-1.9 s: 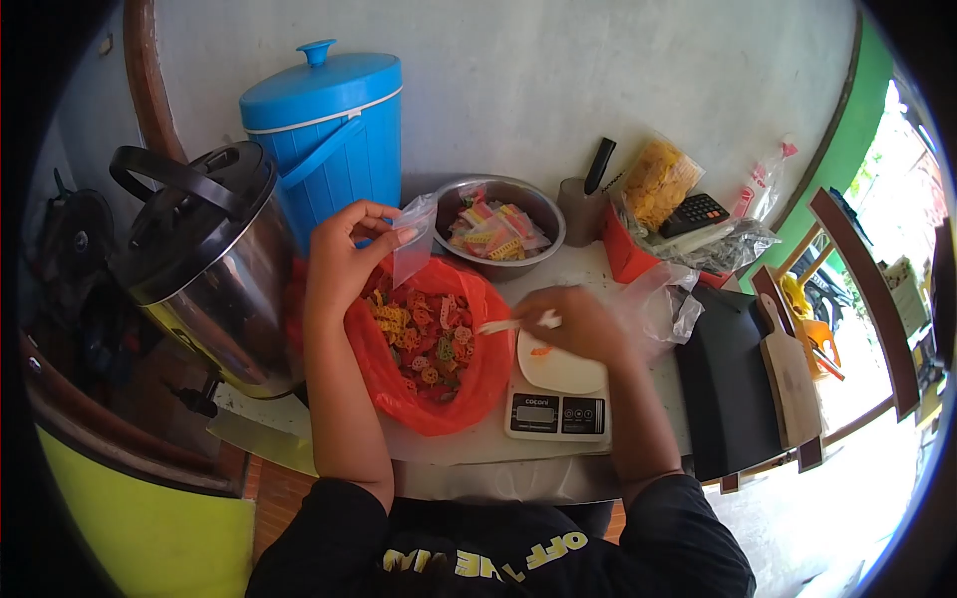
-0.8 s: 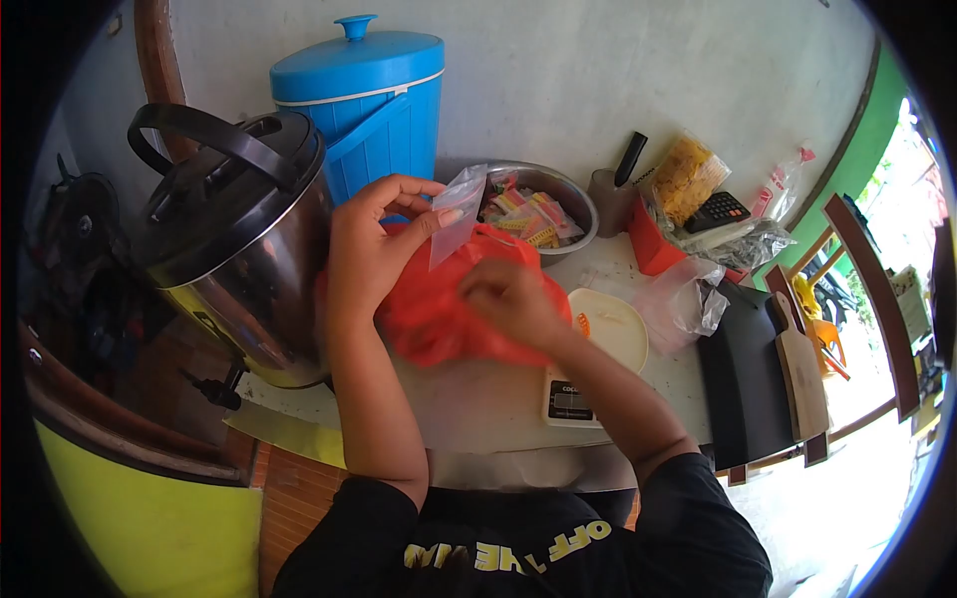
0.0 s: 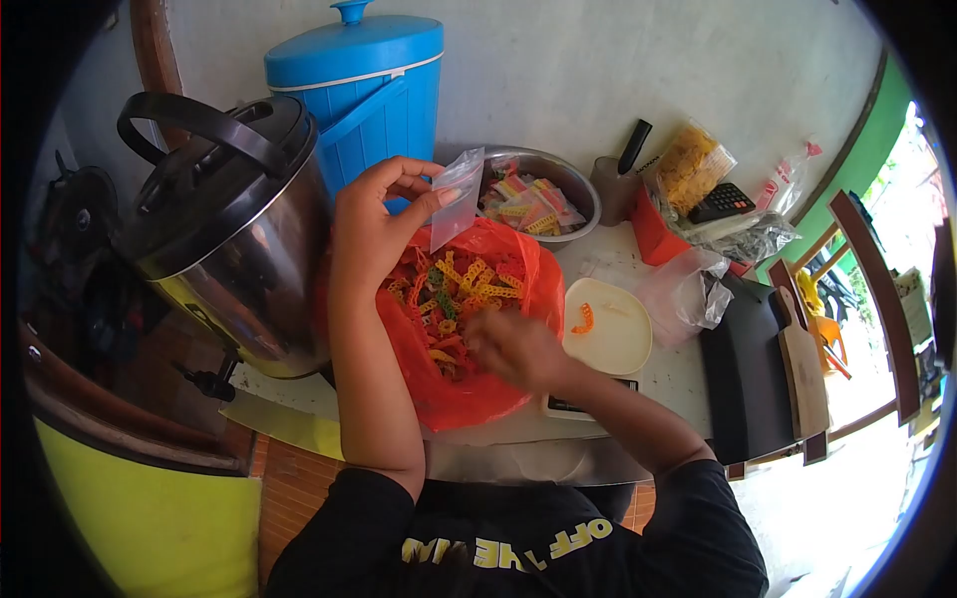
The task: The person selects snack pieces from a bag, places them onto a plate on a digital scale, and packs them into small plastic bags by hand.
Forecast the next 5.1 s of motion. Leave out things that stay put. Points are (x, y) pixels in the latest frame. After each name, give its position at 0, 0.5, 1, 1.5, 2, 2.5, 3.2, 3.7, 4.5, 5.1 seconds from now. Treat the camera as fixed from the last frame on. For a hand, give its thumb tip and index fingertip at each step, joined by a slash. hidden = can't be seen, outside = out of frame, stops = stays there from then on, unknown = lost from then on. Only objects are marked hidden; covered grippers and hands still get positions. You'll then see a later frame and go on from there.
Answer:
small clear zip bag: (456, 197) (454, 193) (479, 199) (453, 192) (473, 198) (589, 270) (589, 281) (527, 219) (567, 259) (588, 289)
curved orange snack piece: (583, 318) (583, 318) (583, 318) (583, 318) (583, 318) (583, 318) (583, 318) (583, 318) (614, 286) (637, 252)
yellow lattice snack piece: hidden (520, 253) (611, 318) stops
long orange snack piece: hidden hidden hidden hidden (556, 297) (663, 262) (618, 268) (538, 230) (570, 270) (592, 307)
left hand: (451, 195)/(435, 175) (449, 193)/(433, 173) (470, 190)/(454, 173) (440, 190)/(424, 171) (453, 193)/(445, 180) (585, 247)/(570, 236) (593, 269)/(585, 253) (522, 204)/(508, 192) (571, 244)/(560, 227) (594, 276)/(584, 250)
right hand: (479, 354)/(472, 334) (521, 272)/(522, 252) (621, 304)/(618, 286) (470, 345)/(462, 333) (591, 291)/(582, 275) (684, 260)/(683, 243) (642, 271)/(643, 252) (587, 307)/(594, 296) (614, 277)/(612, 261) (643, 256)/(660, 259)

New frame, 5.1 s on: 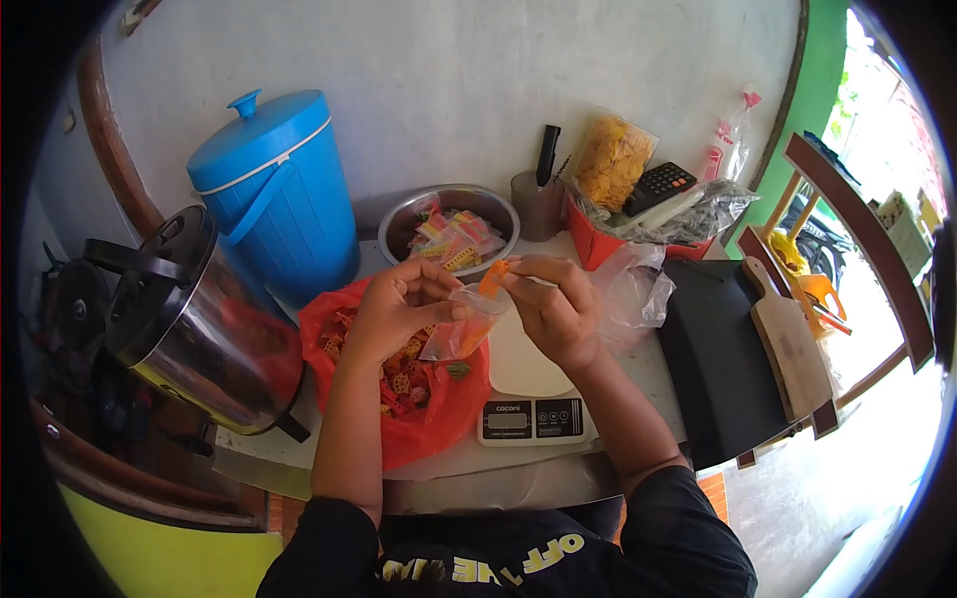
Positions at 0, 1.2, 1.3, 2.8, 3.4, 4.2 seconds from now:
small clear zip bag: (462, 324) (443, 304) (442, 304) (470, 305) (488, 320) (435, 272)
left hand: (463, 311)/(453, 286) (448, 271)/(445, 263) (450, 271)/(447, 263) (452, 270)/(451, 272) (495, 347)/(480, 297) (413, 244)/(449, 235)
right hand: (509, 280)/(517, 281) (490, 320)/(481, 296) (482, 326)/(474, 298) (519, 292)/(516, 281) (495, 308)/(496, 290) (531, 347)/(523, 323)

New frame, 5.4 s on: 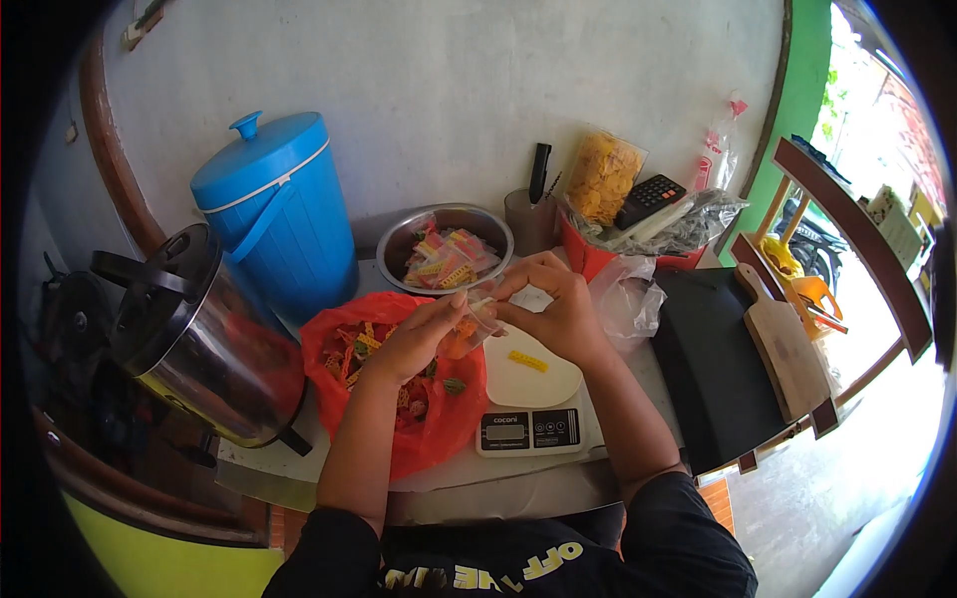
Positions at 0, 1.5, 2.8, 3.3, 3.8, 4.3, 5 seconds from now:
small clear zip bag: (471, 321) (448, 285) (466, 304) (461, 317) (467, 311) (459, 315) (477, 294)
yellow lattice snack piece: (528, 360) (527, 362) (477, 286) (464, 308) hidden hidden (470, 296)
left hand: (463, 294)/(496, 309) (417, 262)/(444, 266) (444, 281)/(464, 287) (451, 286)/(476, 296) (464, 290)/(473, 282) (451, 287)/(460, 283) (472, 300)/(462, 257)
right hand: (498, 308)/(503, 294) (521, 368)/(514, 335) (502, 283)/(506, 269) (486, 309)/(487, 282) (502, 296)/(496, 271) (487, 303)/(494, 294) (495, 290)/(504, 267)

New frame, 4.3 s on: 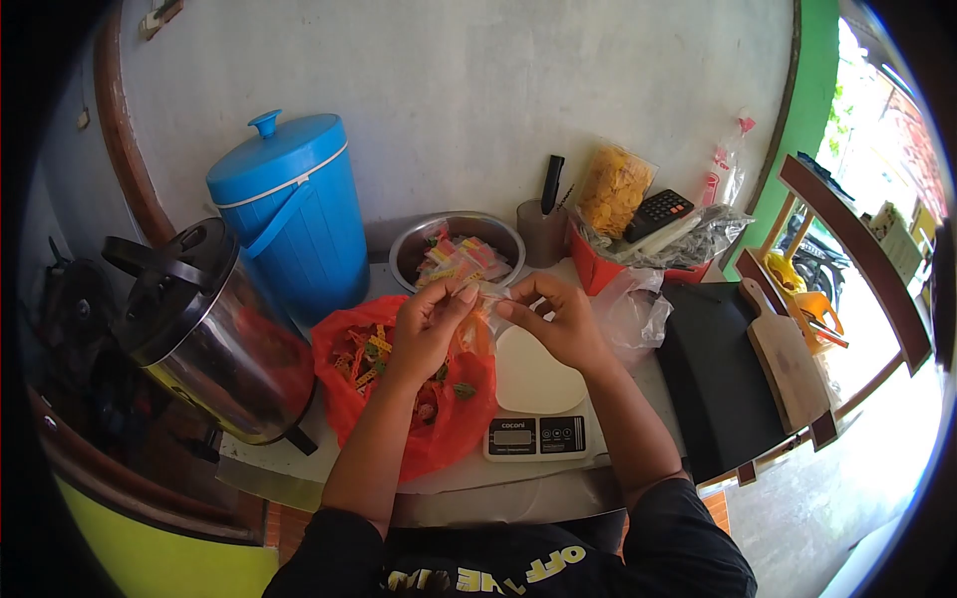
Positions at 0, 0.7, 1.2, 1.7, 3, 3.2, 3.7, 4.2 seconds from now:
small clear zip bag: (476, 320) (494, 300) (486, 308) (487, 322) (505, 328) (513, 331) (494, 317) (487, 318)
yellow lattice snack piece: hidden (490, 301) (480, 300) hidden hidden (515, 338) (498, 320) (492, 320)
left hand: (469, 292)/(477, 289) (490, 305)/(482, 263) (489, 320)/(478, 276) (470, 298)/(475, 293) (499, 316)/(493, 286) (489, 306)/(492, 296) (476, 301)/(469, 277) (477, 304)/(469, 270)
right hand: (503, 309)/(510, 300) (511, 297)/(520, 274) (507, 313)/(513, 273) (510, 303)/(513, 295) (510, 303)/(521, 297) (513, 307)/(521, 296) (522, 303)/(531, 295) (509, 306)/(515, 297)

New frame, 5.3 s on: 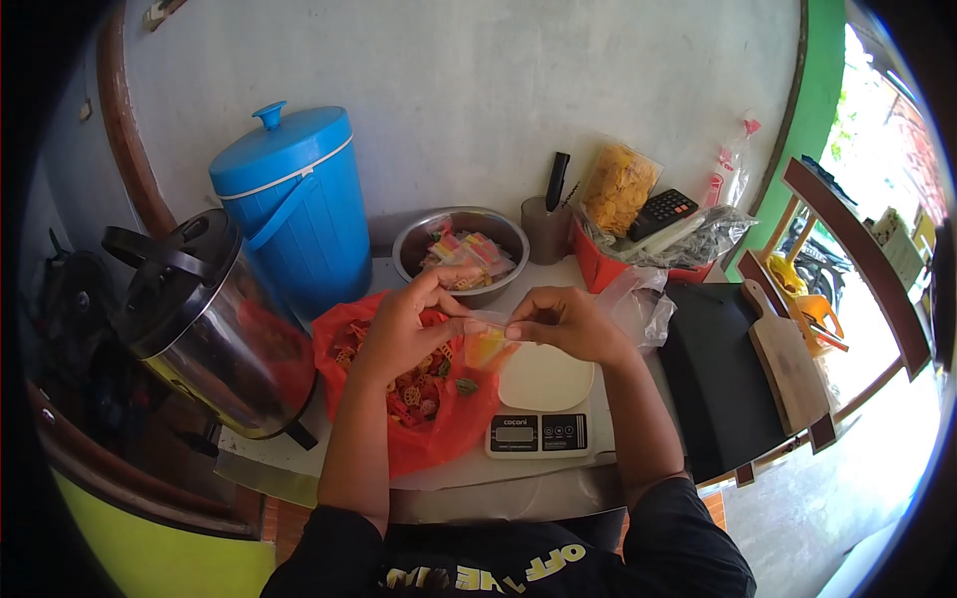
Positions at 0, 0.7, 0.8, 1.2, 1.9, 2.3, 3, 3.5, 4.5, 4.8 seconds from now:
small clear zip bag: (486, 341) (470, 265) stops
small clear zip bag: hidden (539, 310) (538, 312) (539, 309) (476, 278) (345, 286) (331, 288) (327, 290) (322, 297) (319, 297)
left hand: (474, 320)/(467, 274) (405, 274)/(383, 224) (402, 275)/(380, 223) (403, 275)/(383, 225) (453, 281)/(454, 269) (346, 268)/(337, 254) (320, 257)/(325, 249) (334, 267)/(324, 255) (322, 263)/(306, 253) (321, 264)/(303, 255)
right hand: (511, 332)/(515, 327) (545, 300)/(540, 293) (544, 317)/(543, 309) (553, 320)/(554, 298) (491, 299)/(488, 287) (435, 342)/(425, 326) (508, 337)/(500, 323) (442, 359)/(443, 334) (404, 406)/(395, 392) (407, 383)/(408, 371)

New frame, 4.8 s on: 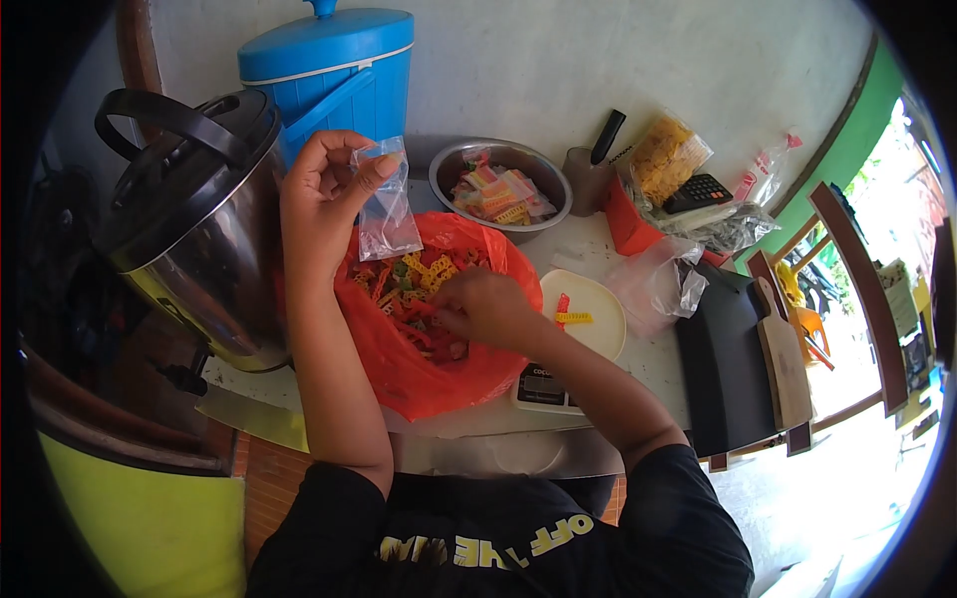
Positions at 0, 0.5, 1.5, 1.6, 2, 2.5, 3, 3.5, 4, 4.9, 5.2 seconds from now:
small clear zip bag: (386, 200) (390, 199) (480, 226) (508, 237) (552, 252) (537, 260) (538, 287) (546, 292) (555, 294) (537, 271) (537, 263)
red lattice snack piece: hidden (557, 309) (557, 309) (557, 309) (557, 309) (557, 309) (557, 309) (557, 309) (557, 309) (582, 234) (582, 243)
orange lattice snack piece: hidden hidden (564, 283) (573, 296) (573, 296) (571, 261) (571, 258) (570, 254) (548, 293) (530, 279) hidden
left hand: (395, 161)/(369, 148) (397, 160)/(368, 150) (474, 203)/(463, 181) (503, 216)/(496, 192) (538, 236)/(536, 219) (541, 240)/(536, 231) (557, 264)/(552, 251) (563, 271)/(563, 264) (576, 283)/(575, 273) (540, 251)/(546, 243) (546, 258)/(550, 246)
right hand: (443, 318)/(444, 304) (513, 266)/(505, 249) (595, 291)/(595, 277) (603, 288)/(602, 276) (615, 269)/(605, 263) (593, 270)/(592, 256) (605, 257)/(595, 240) (604, 254)/(603, 236) (598, 268)/(593, 241) (599, 251)/(596, 238) (608, 244)/(604, 229)

